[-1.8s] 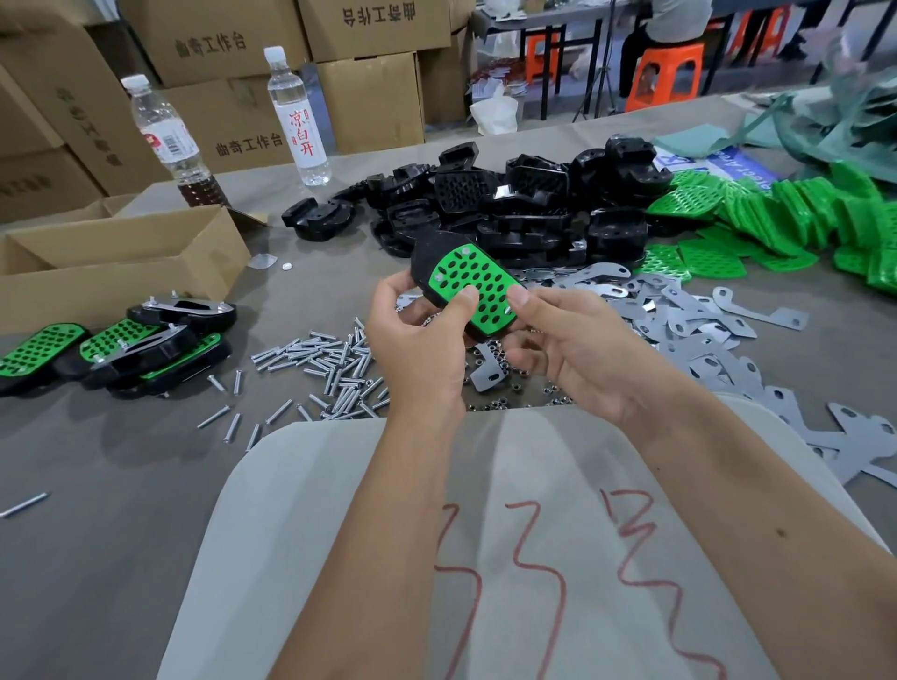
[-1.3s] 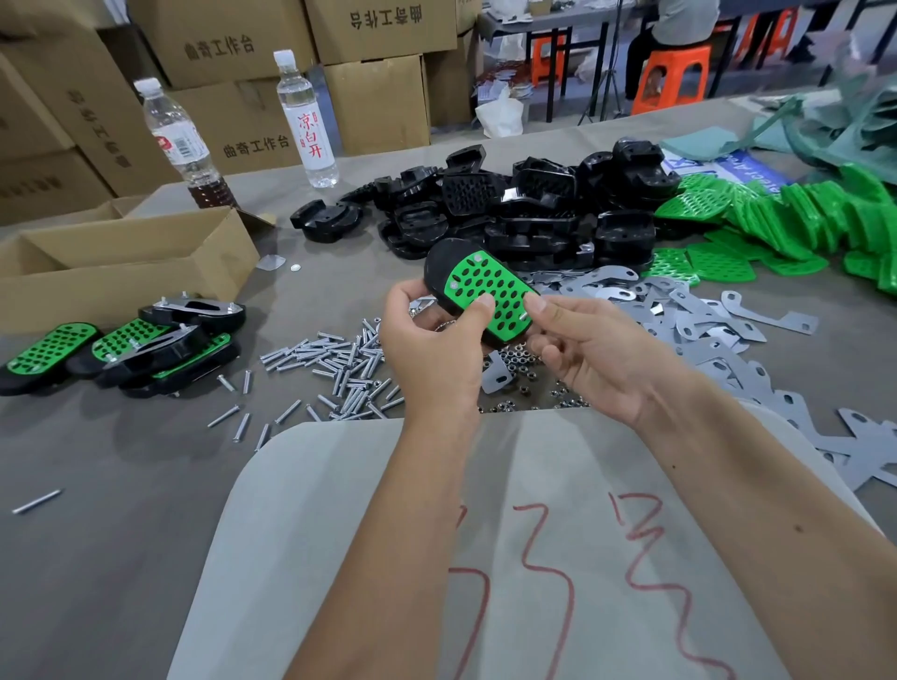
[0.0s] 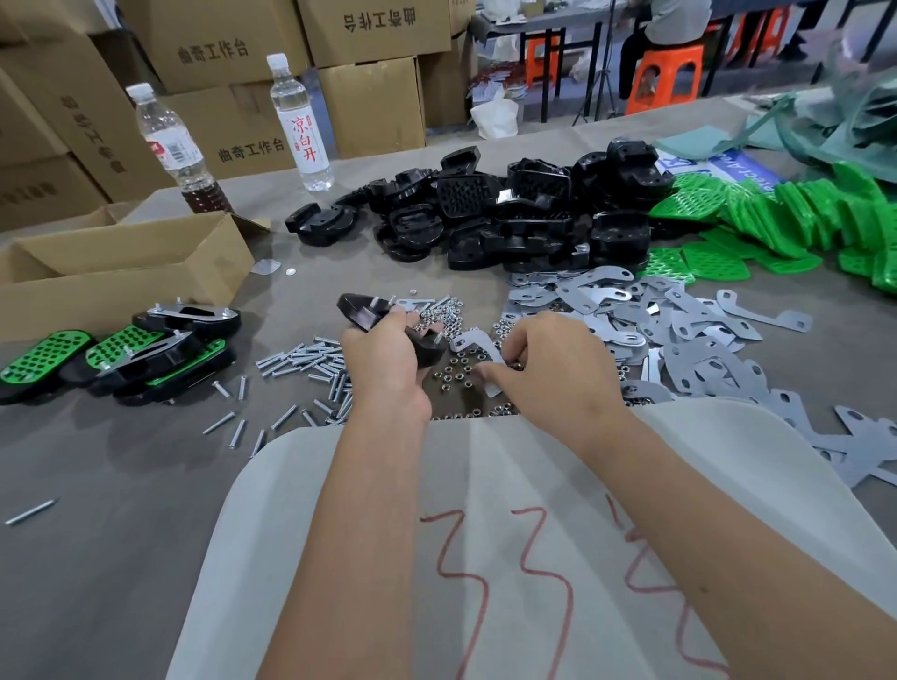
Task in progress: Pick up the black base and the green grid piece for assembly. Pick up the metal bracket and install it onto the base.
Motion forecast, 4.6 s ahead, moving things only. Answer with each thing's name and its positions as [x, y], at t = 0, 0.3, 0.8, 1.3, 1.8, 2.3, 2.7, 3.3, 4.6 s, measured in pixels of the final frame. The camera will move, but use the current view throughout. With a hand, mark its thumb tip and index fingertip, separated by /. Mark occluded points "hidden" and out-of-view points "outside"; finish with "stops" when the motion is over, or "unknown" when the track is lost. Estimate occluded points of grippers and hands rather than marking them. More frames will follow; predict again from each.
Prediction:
black base with green grid piece: [392, 325] [439, 330] [538, 341] [528, 337] [493, 329] [503, 314] [498, 320] [498, 332] [520, 307]
curved flat metal bracket: [481, 346] [518, 327] [392, 321] stops
hooked flat metal bracket: hidden hidden hidden [661, 256] [583, 299] [530, 323] [523, 335] [518, 333] [542, 314]
left hand: [410, 312]/[404, 311] [456, 320]/[454, 315] [558, 341]/[565, 329] [535, 343]/[540, 324] [504, 332]/[501, 303] [512, 316]/[483, 301] [508, 329]/[480, 309] [515, 333]/[482, 315] [519, 336]/[517, 291]
right hand: [475, 361]/[515, 372] [528, 310]/[543, 321] [646, 384]/[713, 372] [686, 220]/[673, 235] [590, 286]/[591, 266] [521, 312]/[545, 301] [509, 317]/[543, 334] [517, 319]/[525, 354] [538, 298]/[532, 296]

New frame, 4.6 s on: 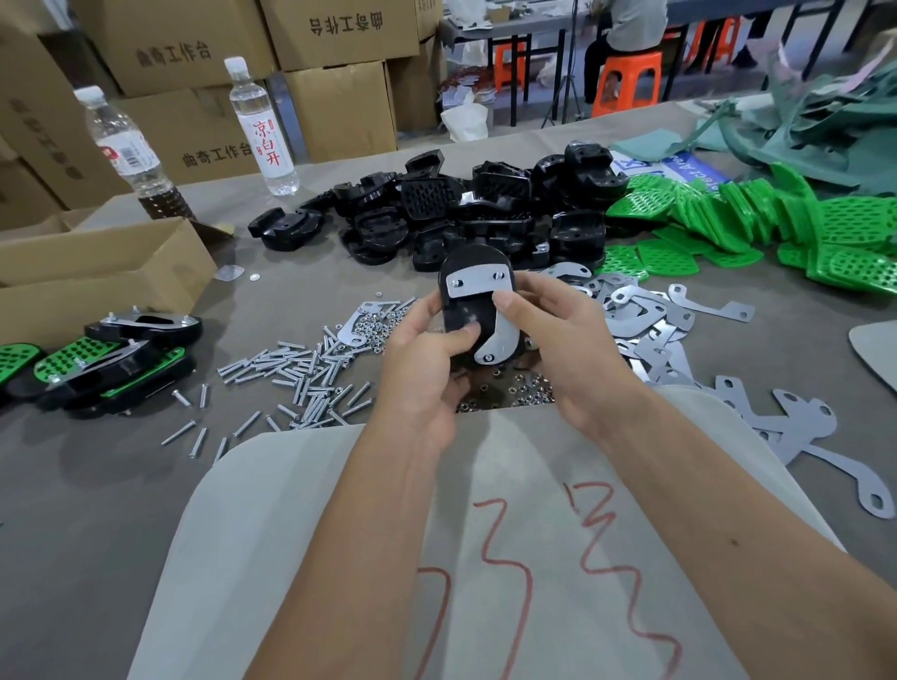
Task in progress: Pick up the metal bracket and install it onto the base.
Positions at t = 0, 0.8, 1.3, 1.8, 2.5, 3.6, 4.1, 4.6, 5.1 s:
black base with green grid piece: [479, 306] [494, 313] [521, 297] [508, 305] [512, 304] [499, 317] [493, 326] [495, 323] [441, 305]
curved flat metal bracket: [356, 322] [356, 322] [366, 327] [370, 330] [374, 334] [468, 341] [473, 334] [473, 340] [426, 321]
hooked flat metal bracket: [500, 311] [512, 318] [539, 304] [525, 312] [529, 312] [517, 324] [510, 332] [513, 332] [465, 309]
left hand: [479, 334]/[475, 290] [459, 298]/[454, 296] [345, 342]/[357, 325] [445, 323]/[432, 312] [368, 327]/[368, 330] [470, 322]/[461, 353] [487, 331]/[460, 349] [488, 333]/[452, 351] [440, 289]/[432, 309]
right hand: [495, 296]/[491, 295] [501, 306]/[502, 293] [526, 285]/[531, 279] [512, 297]/[520, 290] [518, 301]/[508, 285] [506, 310]/[496, 293] [496, 316]/[491, 315] [500, 313]/[491, 305] [502, 288]/[496, 285]

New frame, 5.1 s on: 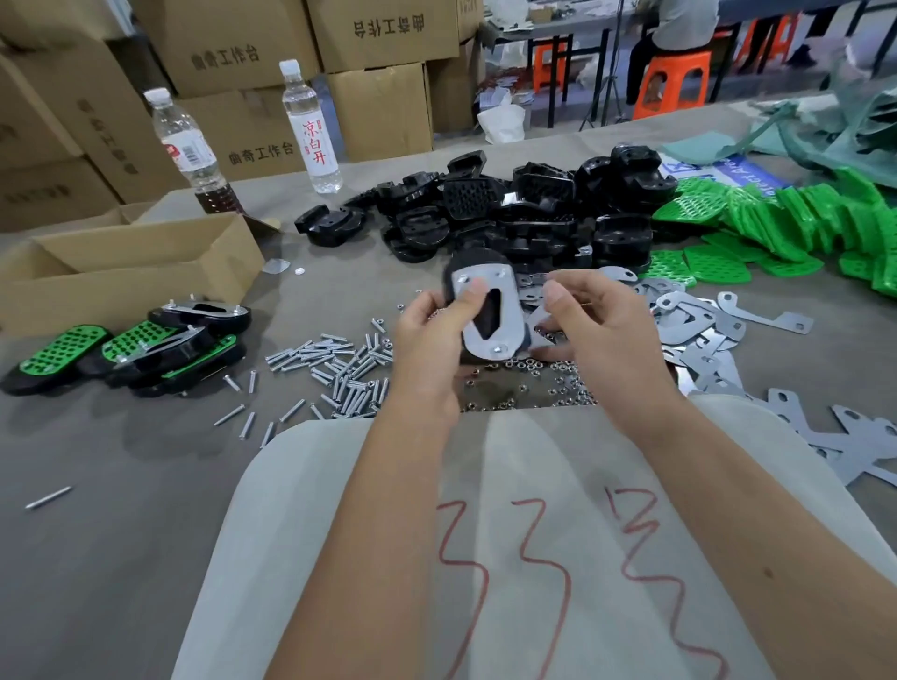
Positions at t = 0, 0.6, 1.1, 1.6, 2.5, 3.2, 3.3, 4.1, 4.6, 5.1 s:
black base with green grid piece: [485, 304] [458, 331] [488, 347] [498, 347] [501, 345] [503, 345] [501, 347] [495, 346] [502, 354] [502, 357]
curved flat metal bracket: [469, 320] [444, 345] [466, 354] [475, 356] [482, 357] [486, 357] [486, 359] [479, 360] [484, 364] [490, 370]
hooked flat metal bracket: [509, 308] [480, 330] [512, 348] [522, 349] [522, 349] [524, 351] [522, 353] [516, 351] [524, 357] [524, 364]
left hand: [485, 288]/[476, 308] [464, 309]/[468, 310] [485, 326]/[489, 329] [495, 326]/[487, 335] [514, 329]/[505, 325] [518, 329]/[510, 326] [516, 328]/[507, 323] [510, 328]/[497, 334] [518, 335]/[500, 332] [516, 331]/[492, 340]
right hand: [547, 290]/[541, 286] [520, 382]/[541, 380] [535, 314]/[537, 315] [532, 323]/[531, 320] [533, 322]/[520, 314] [524, 323]/[523, 313] [523, 322]/[521, 316] [526, 323]/[521, 316] [529, 316]/[533, 323] [523, 318]/[535, 330]

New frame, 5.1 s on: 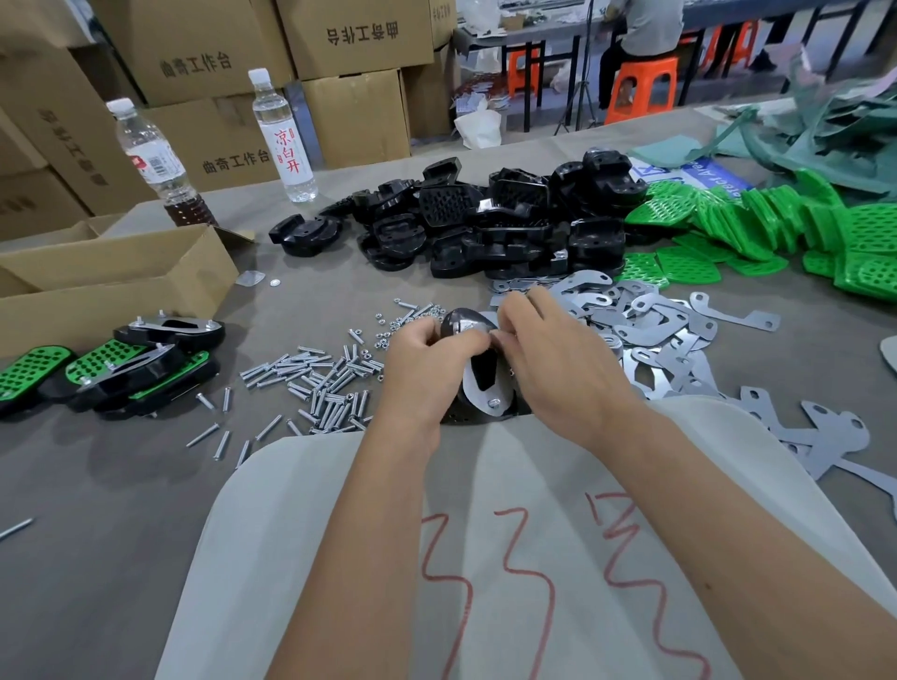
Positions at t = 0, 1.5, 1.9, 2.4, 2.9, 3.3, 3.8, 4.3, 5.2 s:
black base with green grid piece: [479, 365] [550, 305] [545, 310] [511, 328] [508, 339] stops
curved flat metal bracket: [468, 379] [530, 310] [525, 317] [491, 339] [487, 350] stops
hooked flat metal bracket: [502, 372] [570, 306] [565, 317] [533, 333] [531, 345] stops
left hand: [492, 338]/[469, 348] [502, 367]/[493, 369] [499, 354]/[492, 358] [472, 316]/[466, 305] [482, 325]/[463, 312] [484, 321]/[467, 307] [475, 321]/[474, 314] [463, 314]/[465, 309] [475, 314]/[473, 315]
right hand: [499, 326]/[512, 336] [568, 289]/[564, 282] [562, 288]/[566, 282] [523, 309]/[529, 289] [517, 316]/[519, 296] [514, 316]/[516, 299] [524, 310]/[524, 299] [521, 312]/[521, 299] [519, 313]/[518, 305]

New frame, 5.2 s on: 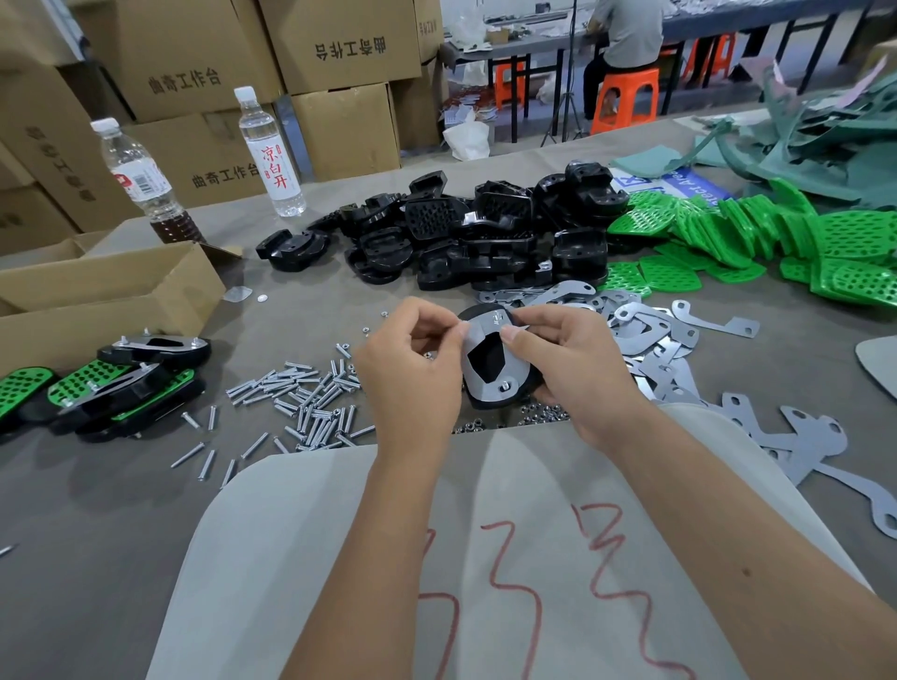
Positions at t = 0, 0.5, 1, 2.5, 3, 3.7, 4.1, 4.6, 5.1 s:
black base with green grid piece: [498, 355] [496, 354] [495, 352] [502, 375] [498, 375] [486, 395] [498, 371] [500, 376] [463, 355]
curved flat metal bracket: [474, 367] [471, 369] [470, 364] [485, 385] [482, 385] [477, 395] [497, 380] [492, 381] [455, 363]
hooked flat metal bracket: [516, 358] [515, 359] [515, 356] [526, 381] [521, 381] [508, 405] [517, 399] [518, 399] [485, 352]
left hand: [459, 327]/[456, 329] [460, 330]/[454, 324] [464, 329]/[444, 316] [483, 368]/[494, 353] [481, 368]/[491, 350] [473, 363]/[479, 370] [495, 340]/[499, 320] [486, 339]/[496, 328] [448, 333]/[446, 322]
right hand: [503, 325]/[503, 317] [503, 325]/[501, 318] [504, 325]/[498, 321] [486, 336]/[504, 356] [497, 319]/[492, 351] [479, 337]/[490, 346] [496, 304]/[515, 326] [495, 314]/[510, 333] [510, 325]/[524, 345]

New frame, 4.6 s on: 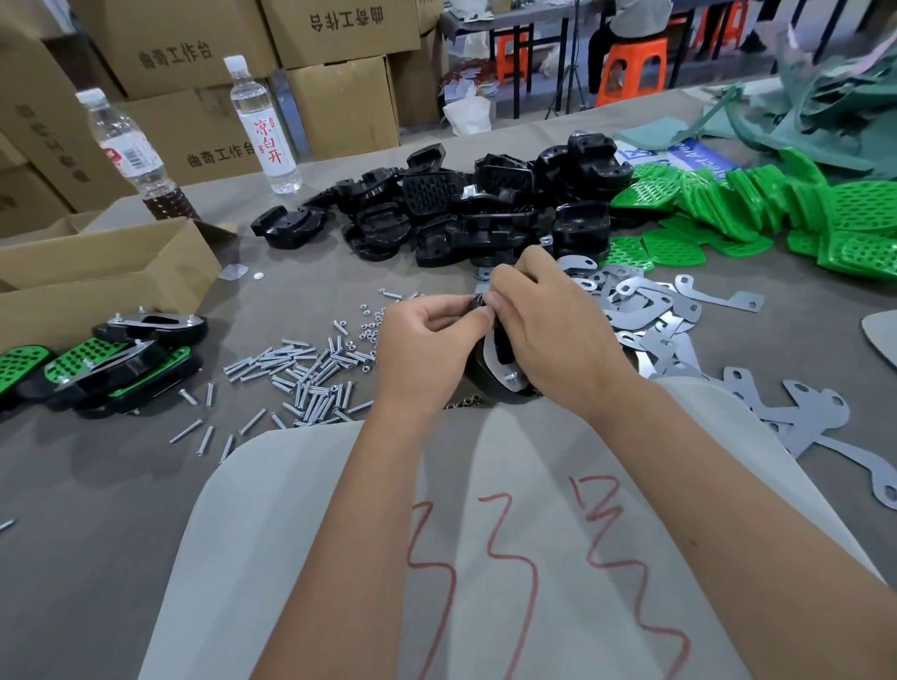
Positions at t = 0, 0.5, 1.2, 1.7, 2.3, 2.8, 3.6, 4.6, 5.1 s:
black base with green grid piece: [499, 351] [461, 330] [433, 306] [434, 319] [444, 321] [447, 323] [453, 325] stops
curved flat metal bracket: [491, 356] [453, 339] [417, 309] [425, 321] [433, 320] [435, 322] [442, 325] stops
hooked flat metal bracket: [517, 374] [484, 327] [454, 293] [458, 310] [463, 304] [467, 307] [474, 310] stops
left hand: [485, 314]/[495, 302] [446, 308]/[445, 297] [433, 310]/[437, 307] [448, 339]/[431, 305] [457, 347]/[454, 316] [456, 349]/[456, 317] stops
right hand: [494, 287]/[509, 307] [509, 299]/[524, 319] [501, 351]/[520, 358] [490, 316]/[493, 326] [468, 328]/[471, 328] [478, 332]/[478, 336] [482, 344]/[477, 339] [481, 347]/[466, 335] [480, 342]/[480, 339]

